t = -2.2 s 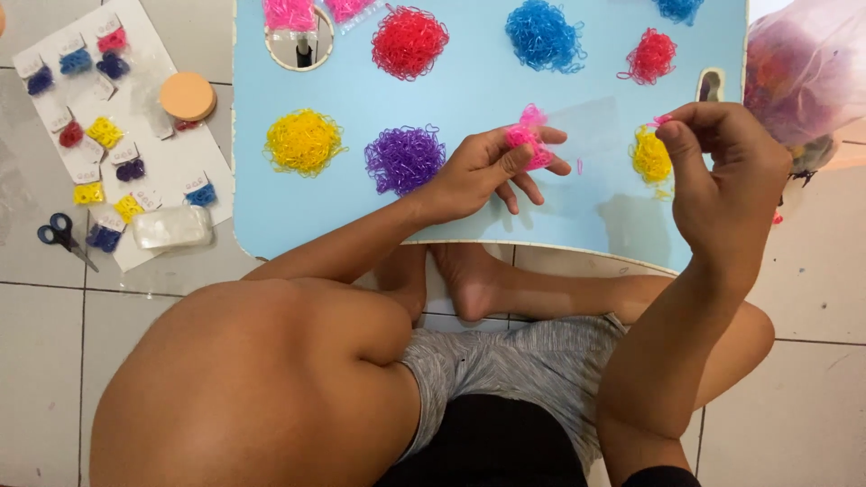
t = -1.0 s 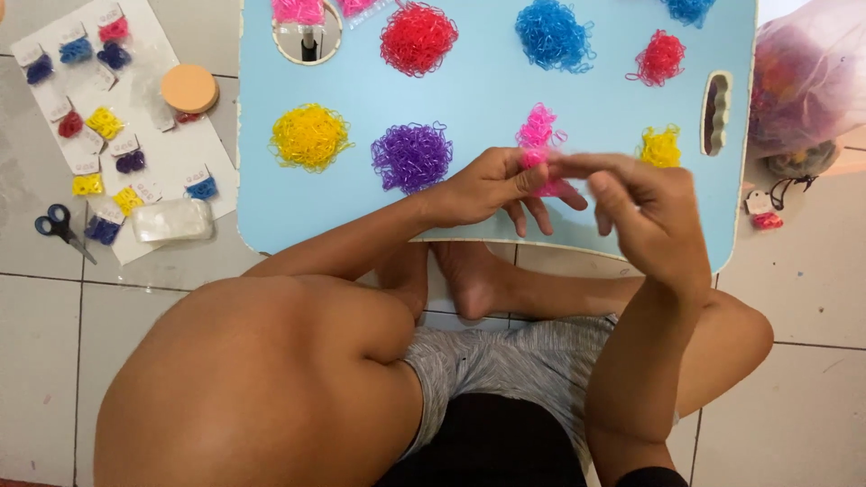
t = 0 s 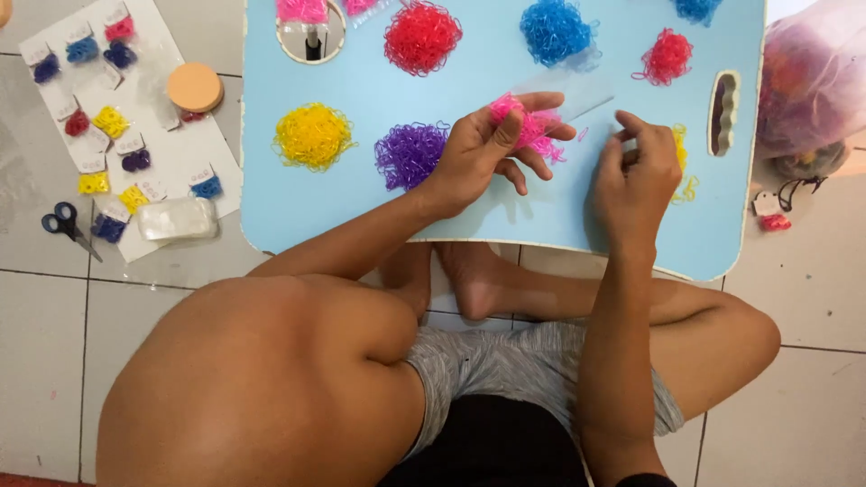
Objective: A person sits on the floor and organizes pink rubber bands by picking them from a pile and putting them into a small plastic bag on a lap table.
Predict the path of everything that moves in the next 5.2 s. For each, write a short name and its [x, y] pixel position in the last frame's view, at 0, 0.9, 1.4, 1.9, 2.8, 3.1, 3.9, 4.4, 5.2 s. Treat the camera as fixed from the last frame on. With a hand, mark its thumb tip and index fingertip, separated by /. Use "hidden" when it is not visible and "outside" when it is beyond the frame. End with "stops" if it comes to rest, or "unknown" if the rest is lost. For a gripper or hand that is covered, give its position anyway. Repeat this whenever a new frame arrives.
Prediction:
small clear plastic bag of pink rubber bands: [539, 106] [525, 84] [557, 129] [571, 155] [579, 165] [569, 181] [577, 176] [573, 183] [544, 189]
pinch of pink rubber bands: [556, 156] [554, 156] [644, 131] [635, 139] hidden hidden hidden hidden hidden
left hand: [518, 119]/[554, 100] [502, 108]/[534, 82] [528, 138]/[561, 124] [540, 157]/[575, 150] [533, 161]/[579, 174] [549, 173]/[584, 184] [557, 195]/[575, 181] [559, 203]/[575, 195] [556, 208]/[580, 187]
right hand: [611, 144]/[615, 114] [563, 159]/[565, 155] [644, 135]/[649, 128] [633, 142]/[641, 140] [656, 164]/[614, 158] [621, 174]/[595, 166] [607, 180]/[599, 166] [612, 198]/[594, 177] [581, 214]/[568, 206]

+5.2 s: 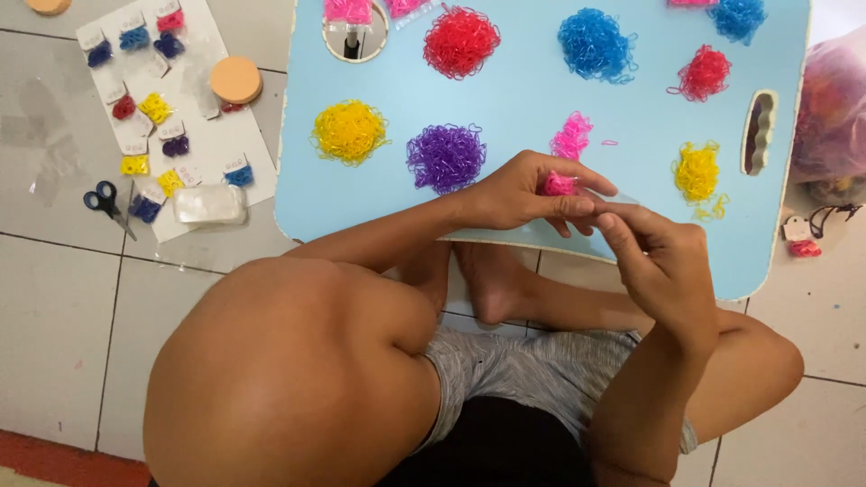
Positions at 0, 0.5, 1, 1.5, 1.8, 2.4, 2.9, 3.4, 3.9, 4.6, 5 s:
small clear plastic bag of pink rubber bands: [574, 192] [592, 198] [600, 195] [611, 209] [604, 211] [606, 212] [601, 213] stops
left hand: [585, 212]/[610, 192] [581, 230]/[609, 174] [582, 202]/[606, 159] [581, 208]/[601, 186] [585, 208]/[603, 199] [585, 204]/[586, 210] [582, 207]/[563, 214] [580, 207]/[596, 207] [587, 214]/[602, 213] [590, 214]/[612, 208] [596, 219]/[618, 209]
right hand: [610, 219]/[596, 211] [660, 207]/[627, 197] [651, 204]/[624, 198] [620, 246]/[592, 209] [632, 233]/[604, 205] [618, 239]/[589, 204] [601, 237]/[585, 207] [607, 233]/[607, 197] [612, 244]/[606, 205] [584, 246]/[590, 218] [607, 241]/[593, 226]

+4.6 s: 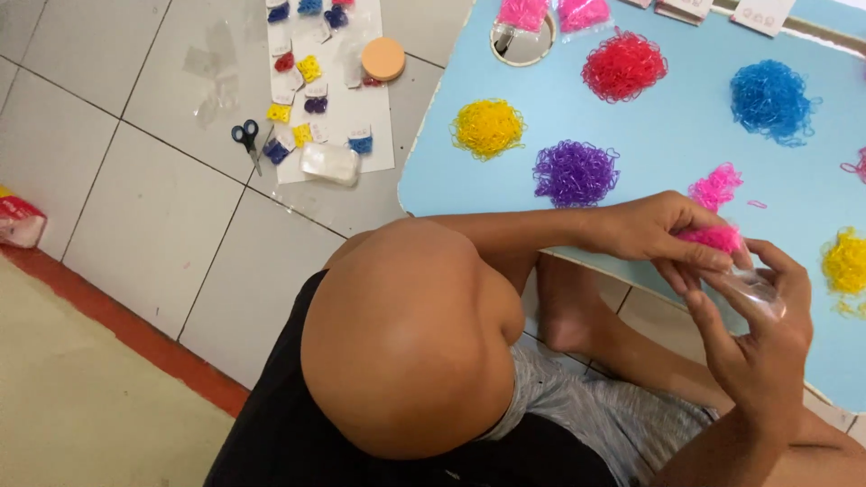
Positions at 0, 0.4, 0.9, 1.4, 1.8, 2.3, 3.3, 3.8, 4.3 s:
small clear plastic bag of pink rubber bands: [728, 262] [727, 259] [741, 276] [729, 156] [745, 162] stops
few loose pink rubber bands: hidden hidden hidden [693, 207] [704, 205] [709, 224] [705, 223] [708, 237] hidden
left hand: [717, 264]/[742, 264] [723, 270]/[749, 267] [700, 270]/[730, 252] [693, 166]/[701, 128] [702, 173]/[712, 136] [705, 176]/[718, 140] stops
right hand: [694, 296]/[710, 268] [728, 296]/[713, 277] [753, 310]/[718, 289] [743, 228]/[771, 197] [700, 215]/[724, 206] [723, 235]/[740, 224] [691, 219]/[715, 209] [708, 249]/[741, 221] [715, 225]/[726, 221]

